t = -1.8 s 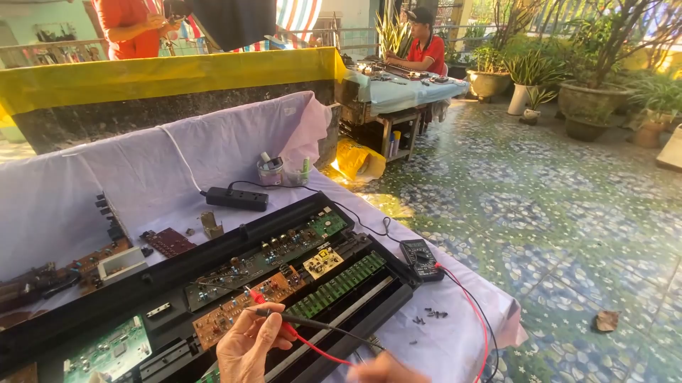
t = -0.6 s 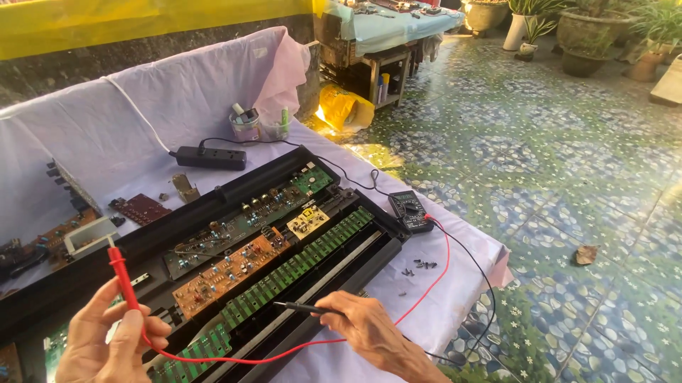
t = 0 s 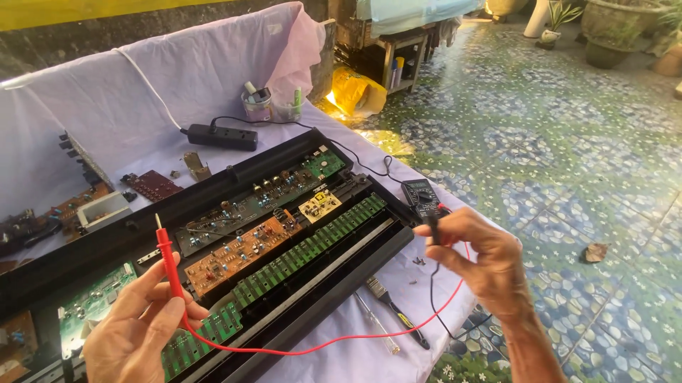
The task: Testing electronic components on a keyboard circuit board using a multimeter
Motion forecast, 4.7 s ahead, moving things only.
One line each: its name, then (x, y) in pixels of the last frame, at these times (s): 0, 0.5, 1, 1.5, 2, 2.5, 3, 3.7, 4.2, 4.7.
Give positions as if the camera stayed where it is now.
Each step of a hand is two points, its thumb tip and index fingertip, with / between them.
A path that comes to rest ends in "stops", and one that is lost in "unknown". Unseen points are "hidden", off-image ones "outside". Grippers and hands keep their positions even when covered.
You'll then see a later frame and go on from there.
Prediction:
red multimeter probe: (170, 266) (168, 280) (166, 296) (160, 265) (182, 259) (168, 268) (266, 295) (200, 275) (199, 283) (197, 280)
black multimeter probe: (434, 229) (569, 166) (347, 306) (341, 321) (450, 153) (387, 111) (343, 151) (287, 204) (266, 225) (253, 232)
left hand: (178, 302)/(172, 258) (179, 312)/(181, 265) (187, 328)/(186, 291) (195, 279)/(174, 264) (176, 293)/(174, 257) (159, 303)/(164, 279) (249, 307)/(255, 306) (191, 294)/(194, 287) (187, 295)/(191, 294) (174, 309)/(187, 291)
right hand: (426, 252)/(423, 232) (517, 198)/(527, 182) (339, 333)/(313, 318) (335, 326)/(324, 332) (444, 173)/(421, 152) (394, 131)/(394, 119) (345, 154)/(346, 153) (300, 200)/(291, 200) (274, 224)/(270, 221) (257, 233)/(253, 230)

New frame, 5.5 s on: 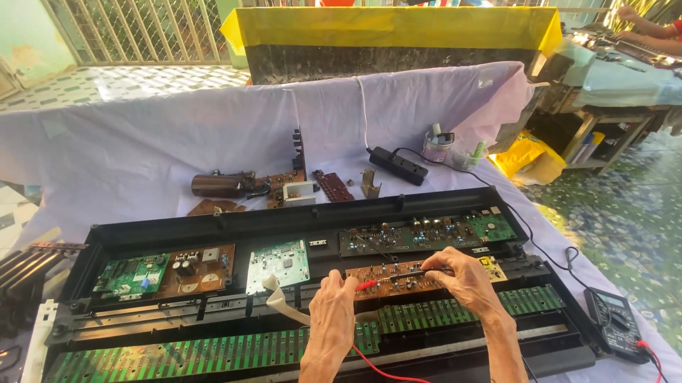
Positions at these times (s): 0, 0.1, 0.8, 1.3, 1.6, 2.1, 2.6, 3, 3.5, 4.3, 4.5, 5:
red multimeter probe: (363, 285) (363, 286) (365, 287) (364, 287) (363, 287) (352, 281) (351, 282) (351, 281) (344, 290) (345, 290) (350, 289) (377, 291)
black multimeter probe: (421, 271) (421, 272) (422, 273) (422, 273) (421, 271) (413, 270) (402, 270) (403, 270) (404, 278) (406, 278) (416, 274) (440, 270)
left hand: (340, 293)/(351, 292) (333, 299)/(350, 294) (333, 304)/(353, 293) (334, 312)/(355, 290) (335, 312)/(354, 288) (329, 300)/(343, 291) (330, 301)/(342, 293) (326, 305)/(340, 294) (318, 306)/(334, 290) (319, 304)/(335, 292) (324, 302)/(339, 289) (350, 302)/(366, 291)
right hand: (425, 275)/(422, 270) (425, 276)/(423, 271) (428, 276)/(426, 271) (428, 275)/(426, 272) (427, 274)/(424, 271) (422, 273)/(420, 269) (410, 273)/(407, 269) (411, 273)/(410, 269) (414, 279)/(409, 276) (413, 279)/(411, 275) (423, 278)/(422, 273) (449, 274)/(445, 270)

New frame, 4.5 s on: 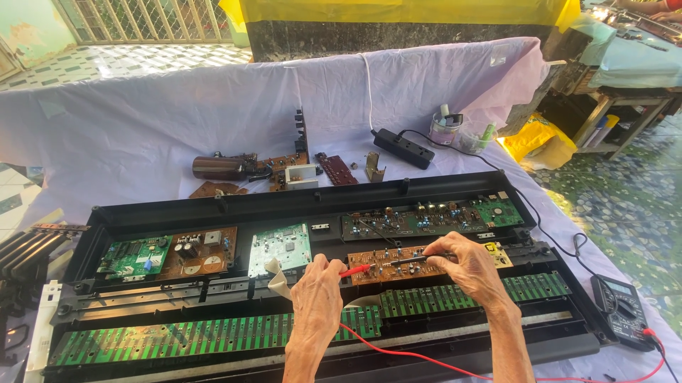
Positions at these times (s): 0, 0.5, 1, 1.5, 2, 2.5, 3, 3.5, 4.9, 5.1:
red multimeter probe: (352, 271) (379, 273) (473, 293) (494, 315) (502, 316) (501, 315) (482, 295) (469, 290) (433, 260) (404, 262)
black multimeter probe: (419, 257) (444, 254) (415, 213) (423, 213) (434, 204) (438, 207) (438, 207) (433, 208) (480, 224) (524, 254)
left hand: (325, 284)/(340, 272) (352, 285)/(367, 274) (453, 297)/(459, 292) (471, 313)/(475, 308) (475, 313)/(479, 307) (475, 317)/(481, 311) (463, 306)/(462, 298) (456, 302)/(456, 291) (414, 277)/(418, 273) (394, 274)/(391, 274)
right hand: (426, 261)/(425, 256) (453, 257)/(449, 253) (417, 234)/(409, 230) (424, 233)/(415, 227) (435, 231)/(427, 224) (440, 229)/(429, 222) (442, 229)/(434, 220) (438, 230)/(431, 221) (488, 243)/(489, 227) (529, 262)/(533, 255)

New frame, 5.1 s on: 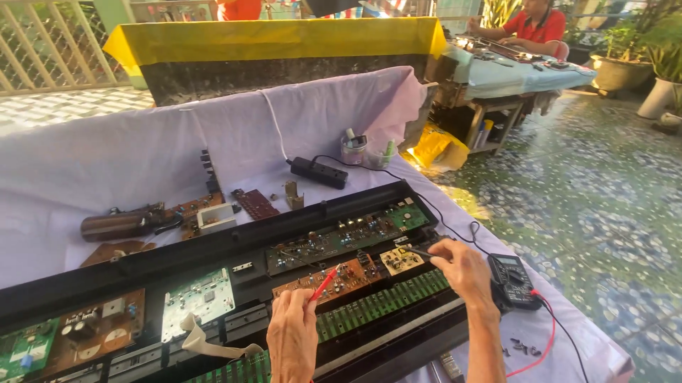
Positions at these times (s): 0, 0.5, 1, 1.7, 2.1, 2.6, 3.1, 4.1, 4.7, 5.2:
red multimeter probe: (323, 286) (321, 296) stops
black multimeter probe: (424, 253) (423, 254) (414, 258) (398, 267) (395, 266) (392, 265) (392, 266) (387, 272) (378, 276) (377, 275)
left hand: (315, 301)/(312, 301) (314, 309)/(312, 308) (313, 308)/(309, 309) stops
right hand: (430, 260)/(432, 252) (429, 258)/(427, 254) (424, 260)/(419, 257) (408, 267)/(405, 267) (406, 266)/(402, 266) (403, 265)/(400, 265) (404, 266)/(399, 266) (398, 270)/(395, 270) (389, 273)/(385, 274) (388, 273)/(385, 274)

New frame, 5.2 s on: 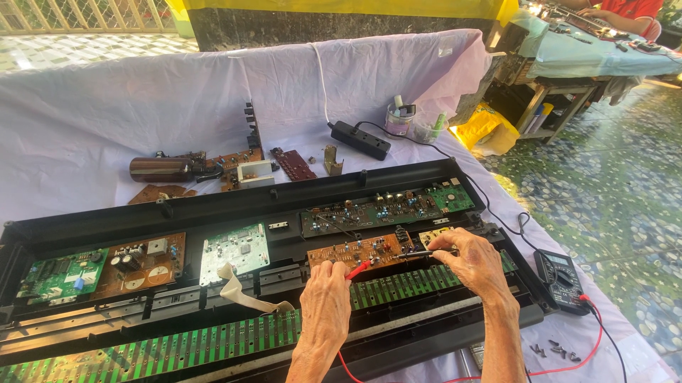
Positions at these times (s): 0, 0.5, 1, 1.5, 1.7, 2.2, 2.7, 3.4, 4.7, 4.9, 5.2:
black multimeter probe: (422, 253) (420, 254) (419, 255) (419, 245) (415, 248) (406, 249) (404, 253) stops
left hand: (346, 281)/(344, 280) (348, 280)/(345, 279) (347, 280)/(345, 279) (348, 281)/(344, 281) (348, 281)/(344, 280) (346, 279)/(343, 280) (345, 279)/(343, 278) (345, 278)/(341, 278) (324, 287)/(335, 280) stops
right hand: (434, 252)/(431, 253) (432, 254)/(428, 254) (431, 255)/(426, 255) (433, 248)/(427, 245) (428, 250)/(422, 247) (420, 253)/(414, 249) (416, 257)/(411, 254) stops

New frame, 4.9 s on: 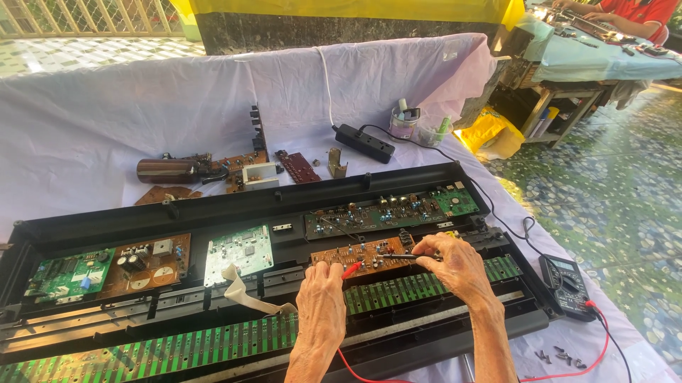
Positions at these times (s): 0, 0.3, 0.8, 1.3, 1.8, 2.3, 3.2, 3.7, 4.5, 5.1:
black multimeter probe: (408, 256) (407, 257) (408, 258) (445, 250) (443, 254) (444, 251) (444, 250) (476, 246) (487, 251) (480, 253)
right hand: (418, 262)/(415, 259) (419, 262)/(415, 260) (419, 260)/(415, 259) (458, 255)/(454, 251) (455, 256)/(452, 256) (454, 254)/(451, 253) (454, 252)/(452, 252) (486, 253)/(484, 248) (499, 258)/(496, 253) (491, 258)/(488, 254)

